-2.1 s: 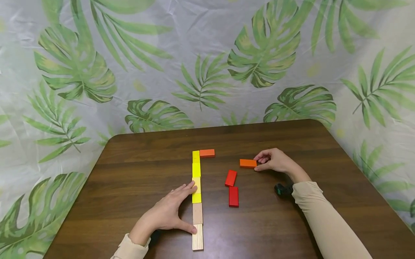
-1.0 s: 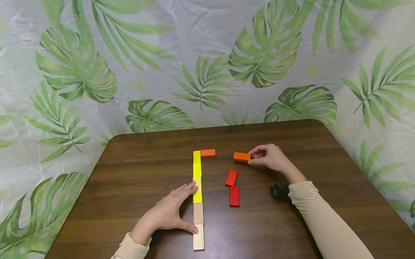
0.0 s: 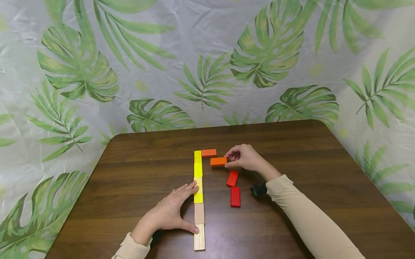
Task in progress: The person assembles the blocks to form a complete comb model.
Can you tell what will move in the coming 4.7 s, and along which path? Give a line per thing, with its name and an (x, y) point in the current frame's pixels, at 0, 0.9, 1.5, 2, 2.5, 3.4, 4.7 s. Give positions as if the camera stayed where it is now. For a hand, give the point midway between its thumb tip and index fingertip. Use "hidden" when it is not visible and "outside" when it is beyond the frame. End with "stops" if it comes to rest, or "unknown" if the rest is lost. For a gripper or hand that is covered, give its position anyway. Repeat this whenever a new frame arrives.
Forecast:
orange wooden block: (219, 162) (212, 162) stops
right hand: (229, 162) (222, 163) (221, 164) (221, 164) (222, 163) (241, 169) (240, 174)

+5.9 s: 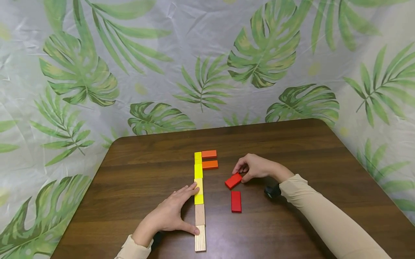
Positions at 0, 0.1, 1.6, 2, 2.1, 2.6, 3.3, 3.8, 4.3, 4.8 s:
red wooden block: (233, 181) (231, 179) (215, 177) (213, 178) stops
right hand: (241, 177) (240, 176) (223, 177) (222, 178) (222, 178) (220, 179) (220, 179) (224, 178) (236, 180) (240, 186)

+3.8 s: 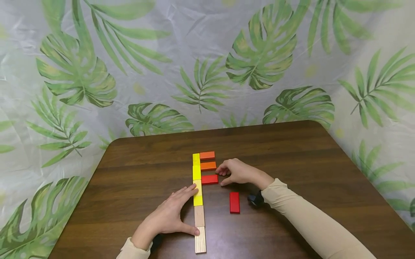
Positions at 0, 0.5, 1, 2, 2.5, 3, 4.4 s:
dark red wooden block: (235, 203) (235, 203) (235, 203) (235, 203) (229, 203) (223, 197) (211, 191)
right hand: (223, 179) (234, 180) (238, 187) (238, 195) (238, 196) (234, 194) (222, 191)

